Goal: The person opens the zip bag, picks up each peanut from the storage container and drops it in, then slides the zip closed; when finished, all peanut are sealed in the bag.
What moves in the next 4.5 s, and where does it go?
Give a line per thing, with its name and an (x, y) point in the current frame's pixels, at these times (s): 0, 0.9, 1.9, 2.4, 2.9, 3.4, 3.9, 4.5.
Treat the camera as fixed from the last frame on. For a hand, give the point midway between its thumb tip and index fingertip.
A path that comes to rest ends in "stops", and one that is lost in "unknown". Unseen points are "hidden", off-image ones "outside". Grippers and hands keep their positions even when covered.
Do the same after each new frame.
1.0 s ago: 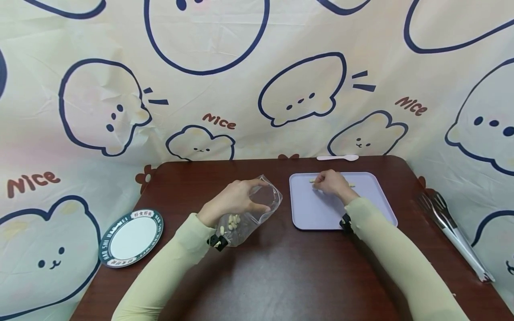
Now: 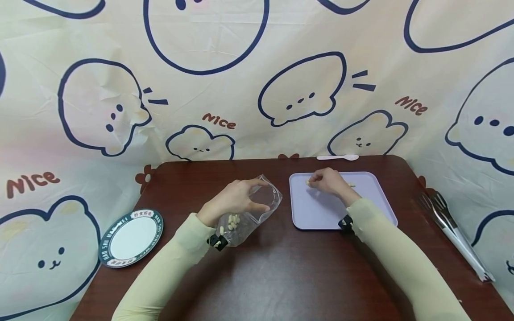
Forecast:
peanut in shell: (308, 183) (279, 188) hidden hidden hidden hidden hidden hidden
peanut in shell: (352, 185) (352, 185) (352, 185) (352, 185) (352, 185) (352, 185) (351, 186) (338, 181)
right hand: (304, 183) (276, 191) (276, 189) (305, 177) (331, 177) (342, 180) (346, 186) (334, 181)

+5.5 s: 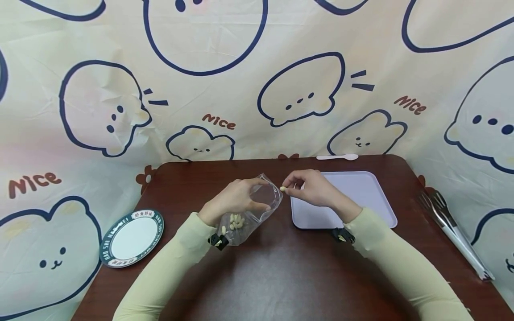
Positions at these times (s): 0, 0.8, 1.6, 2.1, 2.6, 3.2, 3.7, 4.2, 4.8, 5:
peanut in shell: (313, 181) (313, 181) (313, 181) (313, 181) (313, 181) (312, 180) (311, 181) (307, 180) (294, 183) (286, 186)
right hand: (279, 190) (268, 195) (276, 184) (296, 174) (307, 178) (309, 180) (308, 181) (305, 181) (290, 185) (283, 188)

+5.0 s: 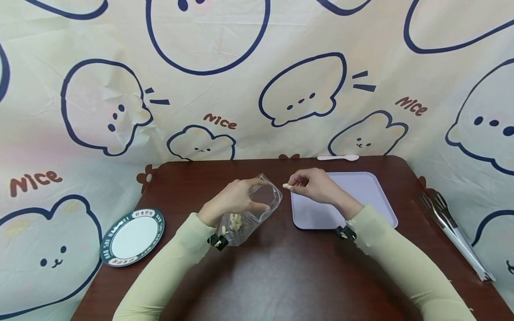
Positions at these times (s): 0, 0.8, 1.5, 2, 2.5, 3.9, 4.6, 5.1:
clear zip bag: (248, 213) (247, 214) (246, 211) (249, 206) (249, 205) (266, 194) (260, 190) (263, 190)
left hand: (263, 197) (263, 197) (259, 188) (256, 177) (252, 173) (231, 164) (231, 160) (240, 165)
right hand: (284, 188) (268, 197) (272, 199) (267, 209) (270, 203) (292, 171) (290, 170) (288, 167)

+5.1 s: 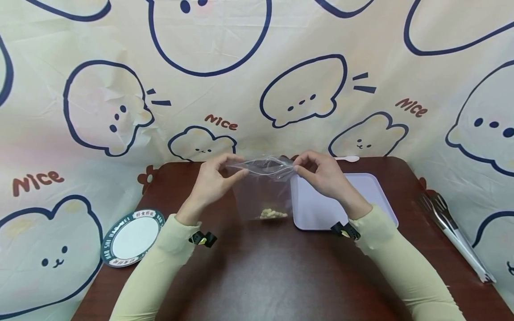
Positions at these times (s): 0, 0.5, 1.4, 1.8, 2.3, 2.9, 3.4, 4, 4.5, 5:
left hand: (241, 166) (247, 171) (245, 168) (254, 170) (251, 168) (259, 172) (262, 168) (266, 174) stops
right hand: (289, 168) (287, 169) (286, 172) (284, 173) (284, 174) (281, 177) (280, 179) (279, 174) stops

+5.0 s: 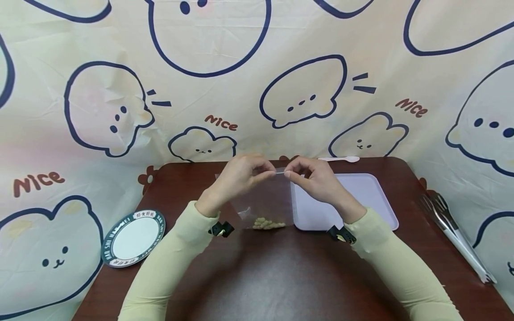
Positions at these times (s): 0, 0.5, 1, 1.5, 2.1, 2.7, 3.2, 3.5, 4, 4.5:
left hand: (270, 175) (270, 175) (273, 175) (260, 173) (244, 170) (230, 172) (226, 174) (222, 186) (225, 177) (229, 166)
right hand: (281, 174) (280, 174) (280, 174) (284, 172) (292, 169) (296, 168) (295, 171) (294, 178) (288, 176) (285, 188)

